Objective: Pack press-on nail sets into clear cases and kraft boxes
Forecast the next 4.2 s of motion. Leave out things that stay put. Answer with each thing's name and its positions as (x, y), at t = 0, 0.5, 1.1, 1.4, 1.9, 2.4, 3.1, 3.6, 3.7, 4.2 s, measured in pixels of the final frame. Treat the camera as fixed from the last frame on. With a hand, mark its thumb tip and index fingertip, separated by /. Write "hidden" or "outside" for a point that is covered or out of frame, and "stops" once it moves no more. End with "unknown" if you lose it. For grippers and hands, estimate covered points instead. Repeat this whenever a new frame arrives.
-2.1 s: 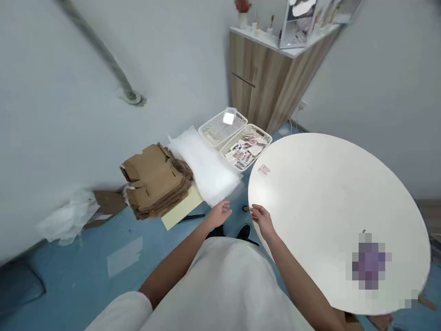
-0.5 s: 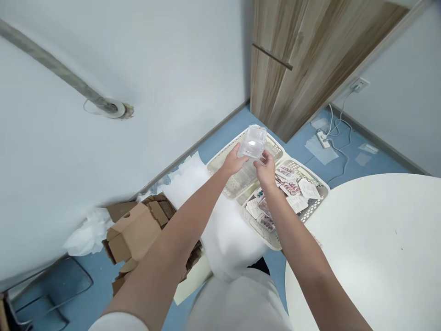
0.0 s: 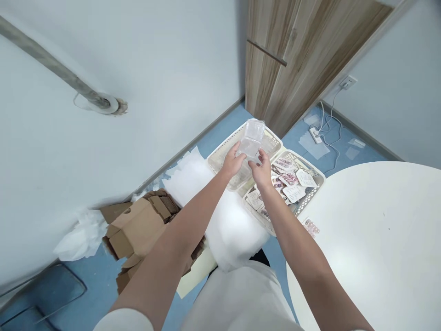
clear hinged plastic case: (250, 147) (238, 251) outside outside outside outside outside outside outside outside
left hand: (244, 156)/(241, 142) (232, 250)/(231, 224) outside/(315, 330) outside outside outside outside outside outside outside
right hand: (250, 162)/(259, 150) (256, 274)/(255, 261) outside outside outside outside outside outside outside outside

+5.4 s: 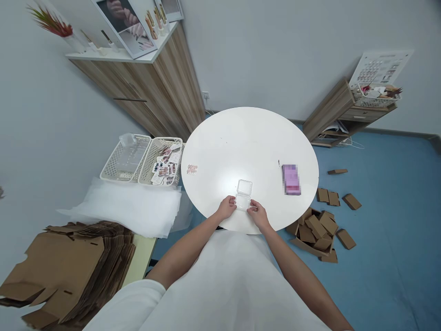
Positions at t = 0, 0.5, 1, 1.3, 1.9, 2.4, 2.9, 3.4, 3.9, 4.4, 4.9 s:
pink press-on nail set: (192, 169) (192, 169) (192, 169) (192, 169) (192, 169) (193, 170) (193, 170) (202, 176) (236, 196) (243, 194) (243, 194)
left hand: (237, 208)/(235, 201) (236, 213)/(234, 203) (237, 205)/(239, 197) (231, 204)/(231, 195) (185, 176)/(188, 169) (189, 176)/(191, 168) (186, 174)/(191, 168) (197, 183)/(200, 168) (230, 204)/(234, 189) (237, 202)/(241, 189) (236, 201)/(240, 188)
right hand: (249, 210)/(251, 200) (252, 211)/(252, 204) (250, 201)/(250, 196) (253, 198)/(255, 194) (205, 188)/(208, 180) (198, 176)/(200, 166) (198, 177)/(199, 166) (206, 183)/(209, 167) (240, 205)/(242, 189) (247, 203)/(248, 190) (247, 203)/(248, 189)

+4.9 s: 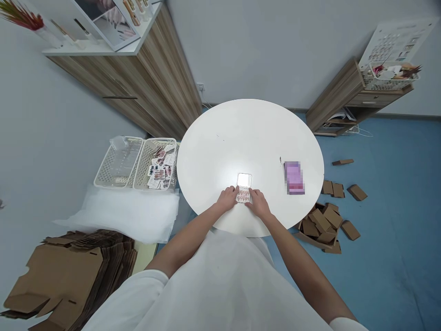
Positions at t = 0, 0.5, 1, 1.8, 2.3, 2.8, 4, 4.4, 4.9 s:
clear hinged plastic case: (244, 188) (243, 190) (242, 198) (245, 204) (246, 208) (247, 211) (228, 200) (203, 187) (191, 174)
pink press-on nail set: (243, 195) (242, 195) (242, 202) (244, 209) (246, 208) (247, 211) (228, 200) (203, 187) (190, 174)
left hand: (236, 203)/(240, 188) (238, 203)/(237, 197) (235, 202)/(236, 198) (237, 210)/(236, 203) (238, 208)/(238, 203) (238, 209)/(239, 206) (220, 205)/(221, 199) (197, 194)/(198, 187) (190, 181)/(187, 174)
right hand: (247, 204)/(248, 189) (249, 203)/(252, 192) (250, 206)/(250, 196) (254, 200)/(250, 195) (257, 201)/(252, 198) (255, 216)/(253, 211) (235, 204)/(238, 199) (206, 194)/(214, 185) (191, 180)/(197, 173)

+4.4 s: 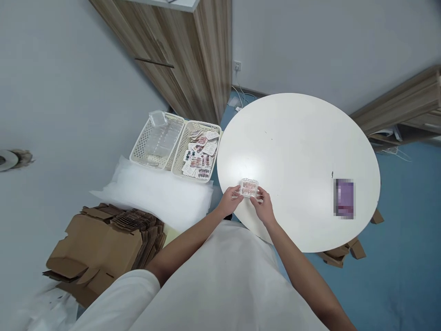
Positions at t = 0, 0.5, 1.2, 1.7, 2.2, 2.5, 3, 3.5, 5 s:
clear hinged plastic case: (249, 188) (234, 170) (231, 160) stops
pink press-on nail set: (249, 188) (233, 170) (232, 164) (231, 159) stops
white foam wrapping sheet: (157, 191) (157, 191) (157, 191) (157, 191) (157, 191) (157, 191) (162, 195) (164, 192) (269, 199)
left hand: (243, 196)/(241, 186) (233, 178)/(227, 168) (233, 173)/(223, 162) (224, 213)/(218, 203) (200, 220)/(190, 210) (192, 218)/(184, 210) (191, 218)/(185, 210) (191, 219)/(186, 211) (260, 213)/(247, 198)
right hand: (253, 198)/(258, 188) (234, 177)/(239, 170) (233, 175)/(241, 163) (234, 199)/(234, 188) (205, 214)/(203, 204) (194, 203)/(193, 192) (197, 194)/(196, 189) (196, 192)/(194, 192) (302, 223)/(299, 210)

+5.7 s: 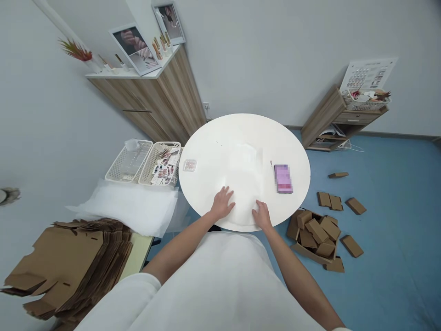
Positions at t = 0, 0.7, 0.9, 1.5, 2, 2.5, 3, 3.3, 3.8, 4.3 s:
clear hinged plastic case: (189, 165) (189, 165) (189, 165) (189, 165) (187, 164) (195, 166) (230, 184) (233, 191) (236, 194) (236, 194)
pink press-on nail set: (189, 165) (189, 165) (189, 165) (189, 165) (195, 167) (200, 168) (234, 187) (235, 194) hidden hidden
left hand: (233, 203)/(233, 191) (230, 212)/(232, 198) (229, 210)/(231, 196) (199, 186)/(194, 175) (190, 173)/(185, 166) (196, 176)/(194, 169) (225, 196)/(227, 186) (227, 203)/(229, 191) (225, 214)/(227, 203) (221, 212)/(227, 210)
right hand: (256, 210)/(256, 200) (249, 205)/(248, 195) (248, 202)/(247, 195) (223, 187)/(223, 180) (188, 173)/(193, 166) (201, 178)/(205, 169) (240, 198)/(241, 188) (241, 204)/(241, 194) (239, 215)/(239, 212) (241, 218)/(241, 213)

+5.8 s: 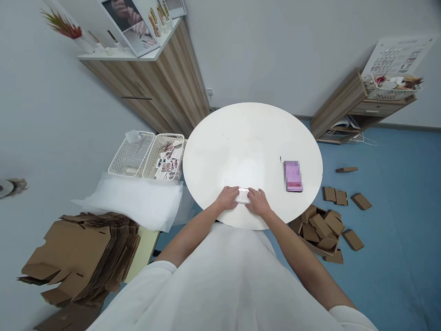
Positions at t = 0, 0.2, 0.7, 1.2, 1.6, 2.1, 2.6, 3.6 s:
clear hinged plastic case: (243, 196) (242, 205) (242, 198) (243, 194) (243, 194) (244, 206) (243, 195) (246, 193)
white foam wrapping sheet: (243, 182) (243, 188) (243, 186) (244, 184) (243, 185) (243, 193) (242, 189) (244, 189)
left hand: (237, 205)/(239, 196) (237, 211)/(239, 204) (236, 197)/(238, 193) (226, 191)/(225, 193) (238, 203)/(242, 193) (239, 211)/(240, 205) (235, 194)/(234, 194) (241, 207)/(247, 198)
right hand: (248, 205)/(247, 199) (247, 212)/(248, 207) (249, 194)/(250, 197) (262, 192)/(261, 190) (248, 202)/(247, 196) (249, 215)/(250, 208) (252, 191)/(253, 195) (258, 197)/(263, 190)

